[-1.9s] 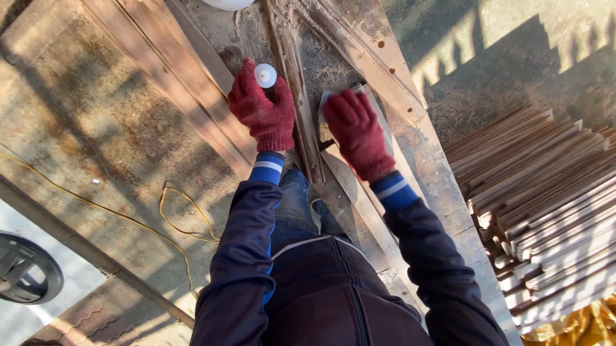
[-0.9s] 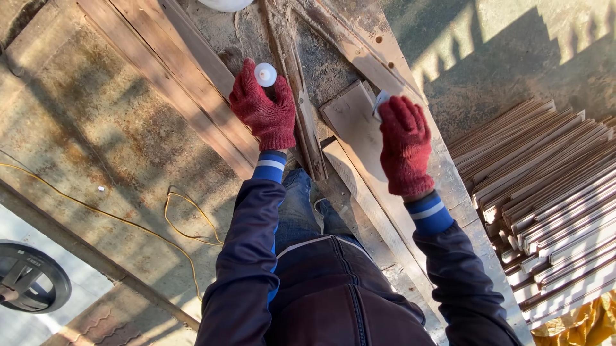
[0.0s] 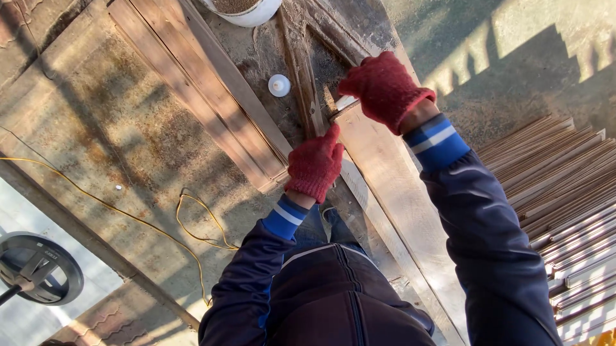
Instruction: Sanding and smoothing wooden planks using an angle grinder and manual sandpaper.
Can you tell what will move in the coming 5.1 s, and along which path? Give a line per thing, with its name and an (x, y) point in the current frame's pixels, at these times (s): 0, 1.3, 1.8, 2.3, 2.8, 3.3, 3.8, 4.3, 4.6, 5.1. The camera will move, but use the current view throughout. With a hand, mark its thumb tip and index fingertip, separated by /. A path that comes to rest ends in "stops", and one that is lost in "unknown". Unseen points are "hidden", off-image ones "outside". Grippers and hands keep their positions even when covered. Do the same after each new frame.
small white glue bottle: (279, 86) (279, 86) (279, 86) (279, 86) (274, 80) (366, 147) (500, 266) (516, 274) (525, 259) (519, 245)
flat metal scraper: (345, 99) (371, 95) (330, 92) (322, 93) (334, 105) (444, 212) (464, 258) (454, 243) (451, 240) (458, 242)
left hand: (339, 145)/(336, 127) (334, 121)/(315, 85) (301, 134)/(275, 112) (290, 114)/(251, 84) (275, 87)/(254, 64) (324, 121)/(309, 95) (438, 239)/(444, 219) (448, 243)/(462, 229) (457, 227)/(473, 216) (454, 218)/(474, 209)
right hand: (364, 89)/(341, 91) (378, 88)/(375, 80) (343, 86)/(343, 75) (329, 88)/(327, 77) (344, 102)/(339, 92) (455, 214)/(456, 200) (474, 257)/(472, 248) (465, 241)/(464, 232) (459, 238)/(459, 230) (457, 247)/(463, 238)

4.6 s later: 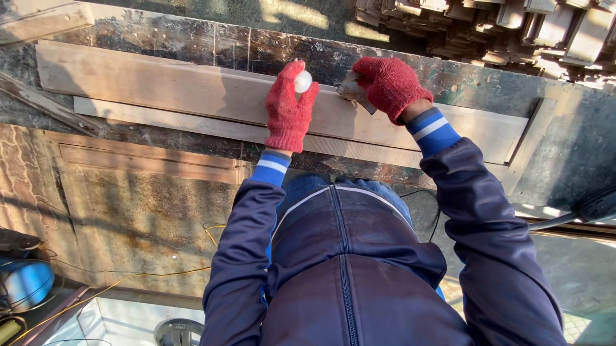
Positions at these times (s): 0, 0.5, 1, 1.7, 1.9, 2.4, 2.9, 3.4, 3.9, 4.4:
small white glue bottle: (301, 82) (308, 64) (305, 64) (304, 64) (302, 63) (301, 65) (301, 63) (301, 64) (303, 60) (305, 61)
flat metal scraper: (356, 91) (352, 91) (351, 92) (371, 85) (362, 85) (349, 84) (357, 84) (362, 93) (348, 82) (358, 85)
left hand: (315, 87)/(301, 65) (321, 73)/(308, 50) (320, 75)/(307, 52) stops
right hand: (361, 81)/(356, 70) (358, 95)/(354, 80) (364, 97)/(356, 81) (372, 94)/(371, 80) (366, 96)/(368, 78) (367, 91)/(357, 77) (369, 106)/(351, 95) (372, 115)/(354, 104) (358, 76)/(346, 67) (365, 80)/(355, 71)

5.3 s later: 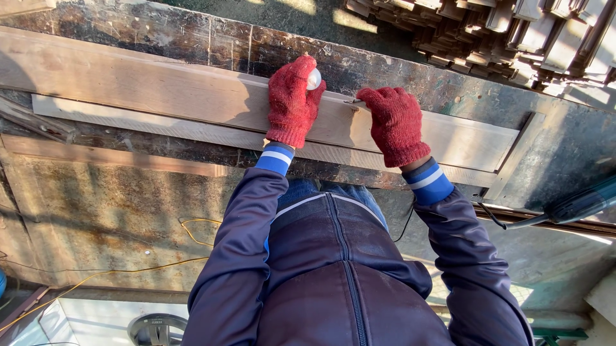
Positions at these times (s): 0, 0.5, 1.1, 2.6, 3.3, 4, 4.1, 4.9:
small white glue bottle: (313, 79) (314, 80) (328, 96) (343, 97) stops
flat metal scraper: (357, 104) (360, 111) (401, 113) (395, 113) stops
left hand: (325, 84)/(314, 62) (326, 85)/(315, 63) (327, 96)/(338, 73) (330, 88)/(341, 77) (330, 86)/(340, 76) (332, 86)/(341, 78) stops
right hand: (373, 108)/(360, 95) (371, 113)/(368, 100) (411, 109)/(419, 95) (404, 107)/(412, 93) stops

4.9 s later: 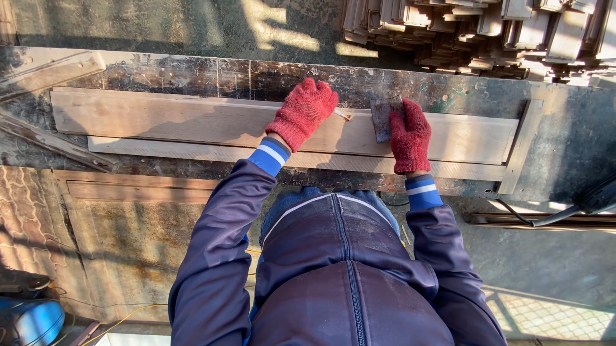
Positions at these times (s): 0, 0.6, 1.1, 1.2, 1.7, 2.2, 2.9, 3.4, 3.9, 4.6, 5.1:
small white glue bottle: (335, 111) (334, 111) (330, 111) (330, 109) (331, 111) (335, 110) (214, 115) (116, 119) (45, 149) (42, 152) (44, 155)
flat metal scraper: (386, 119) (385, 120) (386, 121) (386, 121) (386, 120) (385, 119) (400, 121) (315, 60) (26, 64) outside (18, 70)
left hand: (322, 101)/(326, 95) (320, 102)/(325, 95) (318, 101)/(322, 93) (318, 100)/(323, 92) (318, 100)/(324, 92) (322, 99)/(326, 90) (326, 100)/(334, 91) (130, 107)/(99, 110) (50, 138)/(29, 148) (45, 140)/(31, 152) (47, 141)/(32, 155)
right hand: (393, 113)/(401, 100) (393, 115)/(400, 102) (394, 116)/(401, 102) (394, 116)/(401, 102) (394, 115)/(401, 101) (393, 114)/(400, 100) (407, 118)/(416, 103) (320, 63)/(318, 42) (15, 53)/(3, 42) outside (1, 65)/(8, 58)

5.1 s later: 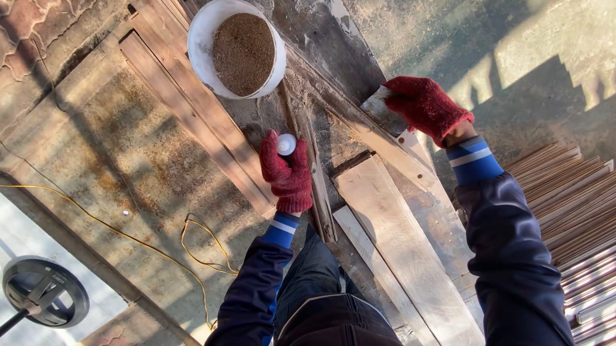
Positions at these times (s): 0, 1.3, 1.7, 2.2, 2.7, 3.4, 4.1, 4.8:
flat metal scraper: (384, 111) outside outside outside outside outside outside outside
left hand: (303, 141)/(274, 132) (262, 148)/(238, 137) outside outside/(484, 337) outside/(478, 332) stops
right hand: (389, 102)/(383, 88) outside outside outside outside outside outside outside/(493, 345)

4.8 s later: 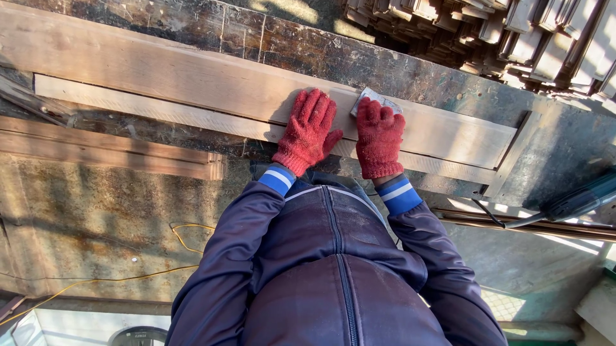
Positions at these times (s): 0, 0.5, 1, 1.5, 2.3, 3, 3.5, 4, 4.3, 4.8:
flat metal scraper: (374, 104) (388, 89) (370, 104) (367, 105) (390, 104) (379, 107) (362, 105) (363, 104) (400, 76) (365, 85)
left hand: (340, 133)/(332, 102) (338, 133)/(329, 102) (338, 133)/(331, 102) (336, 136)/(330, 105) (334, 132)/(325, 102) (333, 134)/(323, 105) (332, 134)/(321, 106) (332, 135)/(320, 112) (335, 132)/(323, 110) (337, 130)/(329, 107)
right hand: (367, 127)/(364, 101) (393, 106)/(387, 85) (367, 125)/(361, 97) (362, 128)/(352, 102) (379, 130)/(372, 100) (369, 127)/(363, 99) (355, 127)/(351, 101) (353, 128)/(346, 105) (408, 71)/(403, 58) (369, 79)/(361, 70)

